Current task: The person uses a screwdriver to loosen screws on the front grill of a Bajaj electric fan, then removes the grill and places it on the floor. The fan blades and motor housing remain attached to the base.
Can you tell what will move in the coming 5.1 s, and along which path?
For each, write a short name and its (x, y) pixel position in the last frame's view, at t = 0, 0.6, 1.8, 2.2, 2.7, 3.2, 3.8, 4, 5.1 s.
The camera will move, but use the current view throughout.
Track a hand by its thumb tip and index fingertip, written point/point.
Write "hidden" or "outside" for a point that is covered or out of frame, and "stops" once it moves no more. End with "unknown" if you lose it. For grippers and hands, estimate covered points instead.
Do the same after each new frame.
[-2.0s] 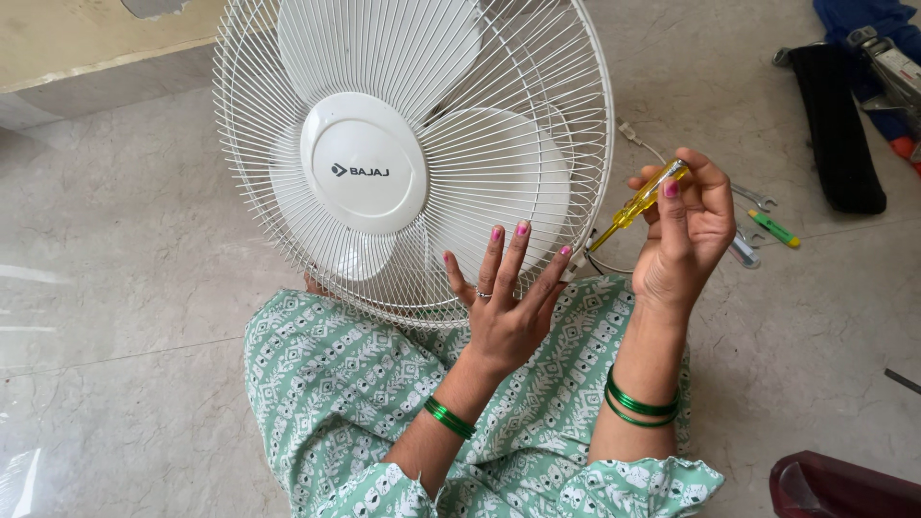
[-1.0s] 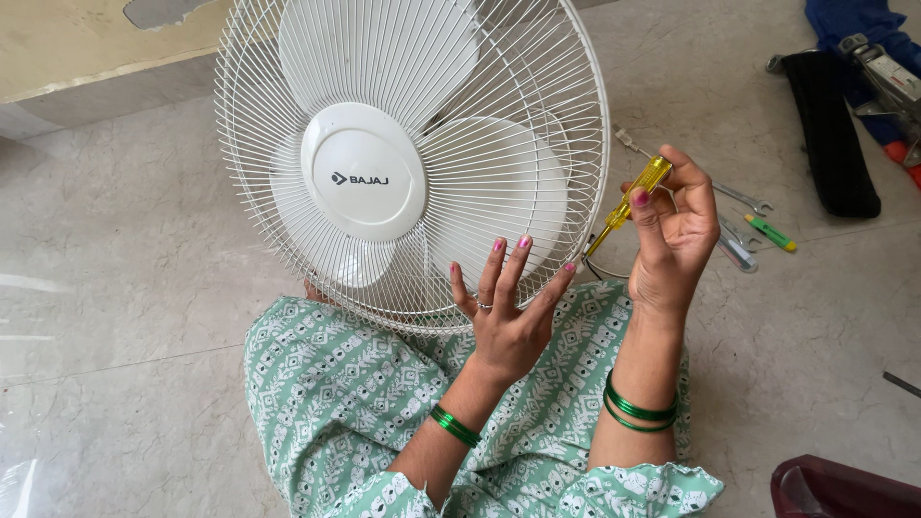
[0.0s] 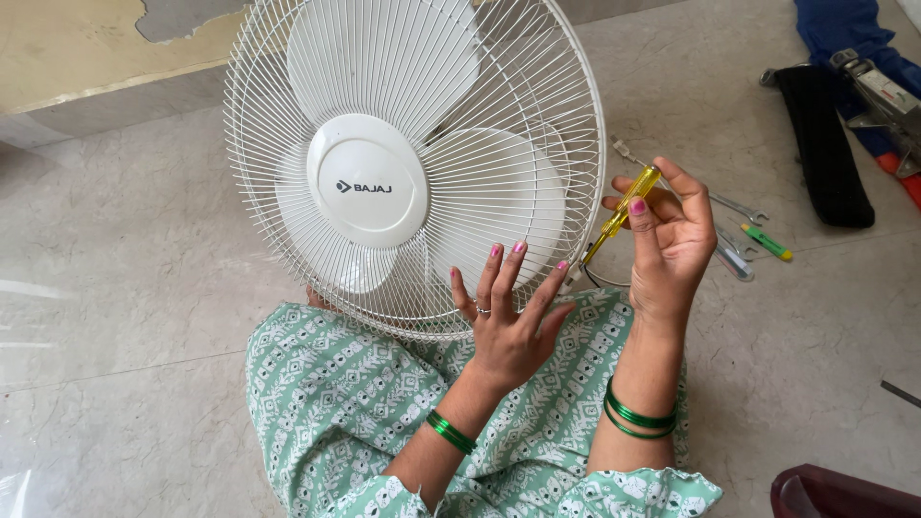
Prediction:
yellow-handled screwdriver: (620, 216) (638, 198) hidden hidden (635, 199) (615, 214) (620, 217) (619, 217) (614, 212)
left hand: (570, 300)/(564, 266) (625, 187)/(676, 116) (651, 200)/(656, 177) (657, 196)/(662, 178) (566, 261)/(617, 219) (549, 292)/(543, 267) (551, 294)/(525, 275) (551, 296)/(522, 277) (552, 293)/(515, 267)
right hand: (631, 199)/(657, 165) (623, 204)/(659, 167) (640, 210)/(675, 172) (625, 201)/(678, 174) (628, 201)/(672, 162) (623, 195)/(655, 162) (632, 192)/(654, 165) (634, 193)/(662, 157) (622, 193)/(652, 157)

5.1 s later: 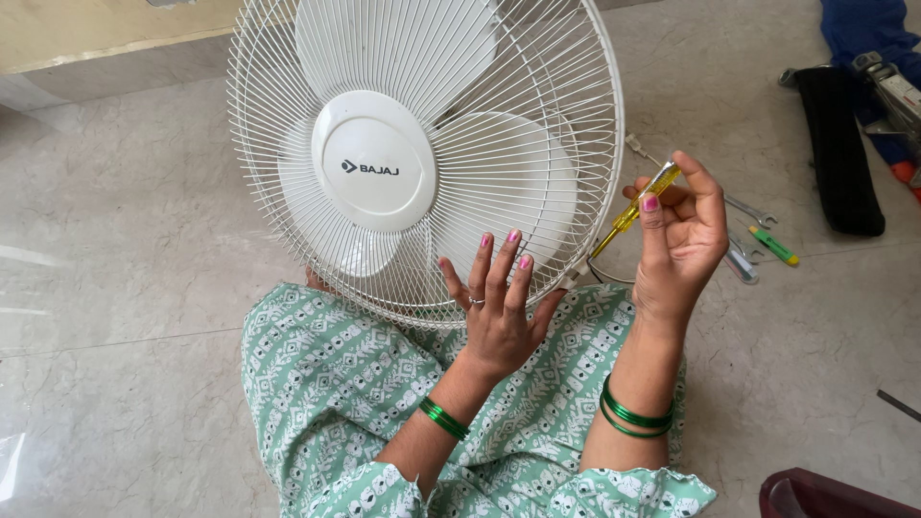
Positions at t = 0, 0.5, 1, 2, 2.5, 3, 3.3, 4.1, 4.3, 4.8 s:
yellow-handled screwdriver: (633, 211) (638, 218) (636, 214) (643, 215) (640, 213) (654, 185) (661, 180) (659, 183) (657, 184) (666, 181)
left hand: (562, 291)/(530, 262) (561, 290)/(529, 258) (561, 290)/(529, 256) (560, 288)/(537, 254) (563, 290)/(544, 251) (651, 196)/(670, 157) (647, 186)/(676, 149) (670, 197)/(666, 178) (674, 196)/(662, 179) (680, 190)/(675, 167)
right hand: (644, 192)/(678, 157) (636, 194)/(684, 170) (649, 193)/(675, 160) (663, 190)/(685, 166) (662, 189)/(680, 161) (643, 196)/(681, 163) (646, 199)/(688, 163) (665, 197)/(695, 161) (665, 199)/(690, 166) (637, 204)/(685, 164)

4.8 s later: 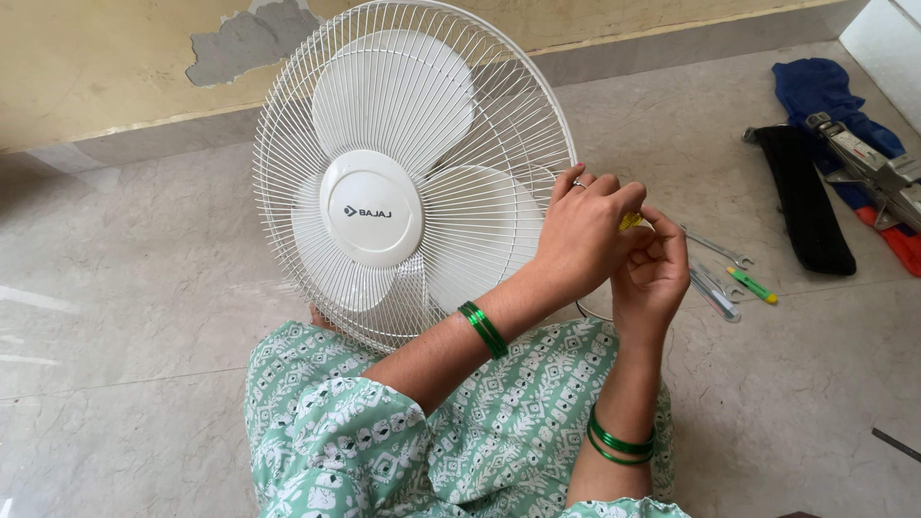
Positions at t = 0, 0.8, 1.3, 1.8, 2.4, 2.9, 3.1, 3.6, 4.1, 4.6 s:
yellow-handled screwdriver: (627, 223) (603, 255) (605, 260) (603, 256) (605, 257) (604, 254) (605, 255) (602, 254) (606, 258) (600, 253)
left hand: (639, 231)/(632, 211) (548, 338)/(552, 327) (539, 326)/(545, 328) (543, 328)/(548, 330) (543, 329)/(517, 293) (529, 327)/(507, 289) (525, 327)/(513, 294) stops

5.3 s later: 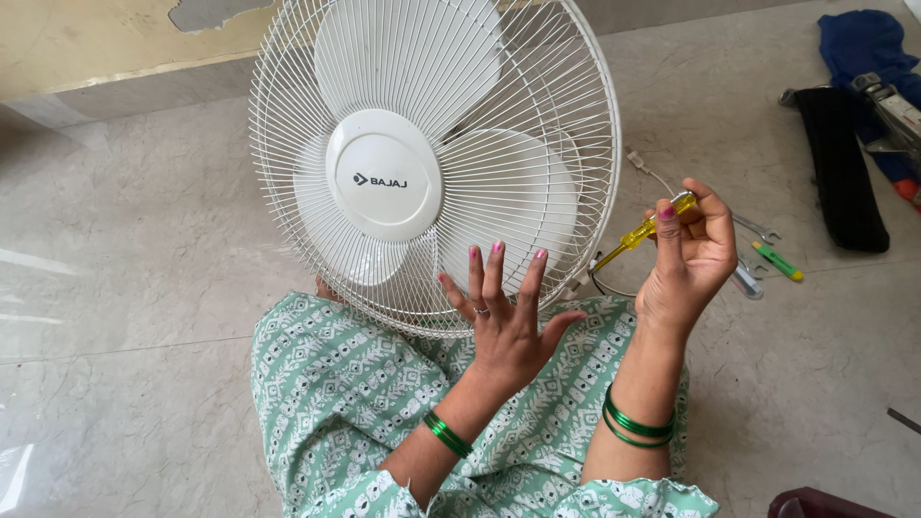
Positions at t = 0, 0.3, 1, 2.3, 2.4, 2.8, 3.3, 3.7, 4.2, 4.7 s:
left hand: (583, 313)/(542, 254) (603, 255)/(603, 227) (631, 251)/(604, 249) (641, 253)/(627, 235) (642, 253)/(621, 241) (618, 263)/(609, 216) (555, 306)/(555, 258) (554, 303)/(554, 258) (554, 295)/(553, 254) (558, 295)/(553, 253)

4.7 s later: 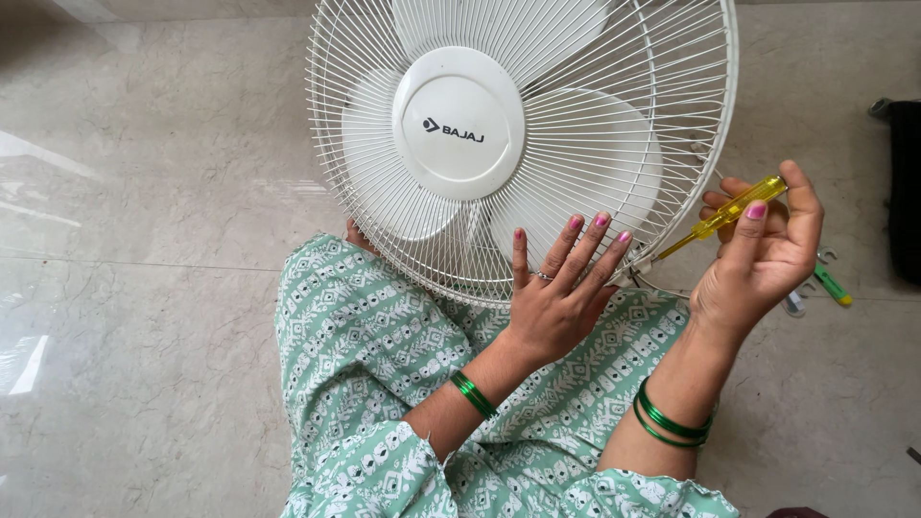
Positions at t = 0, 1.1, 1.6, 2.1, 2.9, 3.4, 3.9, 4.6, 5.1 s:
yellow-handled screwdriver: (717, 220) (720, 225) (724, 222) (723, 225) (720, 221) (738, 218) (733, 223) (721, 225) (722, 233)
left hand: (615, 283)/(627, 239) (616, 284)/(624, 239) (619, 285)/(627, 238) (619, 286)/(636, 247) (654, 263)/(676, 197) (735, 203)/(803, 165) (751, 205)/(770, 187) (748, 199)/(775, 185) (757, 186)/(775, 181)
right hand: (755, 196)/(782, 173) (736, 197)/(785, 178) (753, 203)/(787, 178) (750, 204)/(795, 177) (741, 204)/(784, 171) (762, 216)/(782, 177) (731, 224)/(775, 194) (737, 217)/(773, 197) (729, 216)/(756, 206)

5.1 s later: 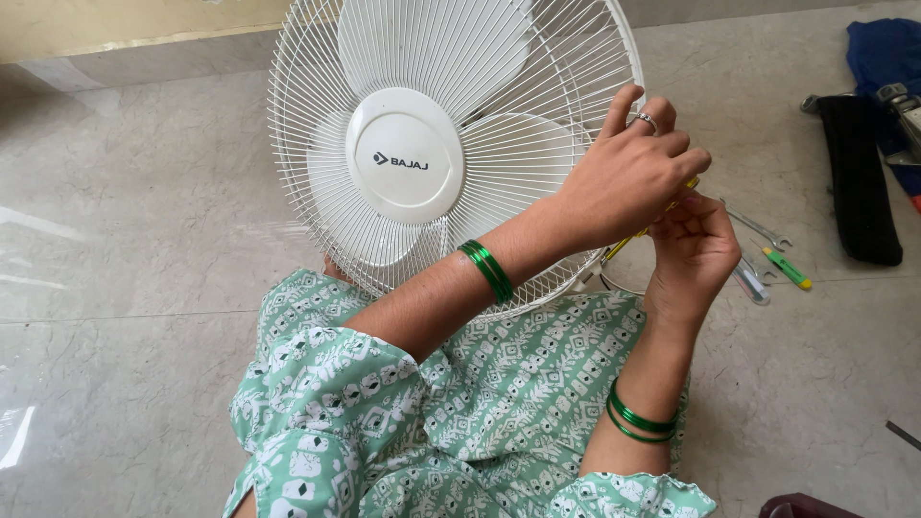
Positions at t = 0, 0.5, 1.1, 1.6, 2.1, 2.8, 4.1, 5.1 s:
left hand: (673, 177)/(687, 171) (682, 184)/(684, 177) (579, 301)/(579, 289) (565, 292)/(575, 284) stops
right hand: (654, 208)/(676, 195) (644, 207)/(680, 198) (639, 203)/(688, 162) (648, 200)/(687, 177) (668, 200)/(687, 181) (672, 205)/(689, 177) (655, 199)/(692, 167) (649, 199)/(678, 168)

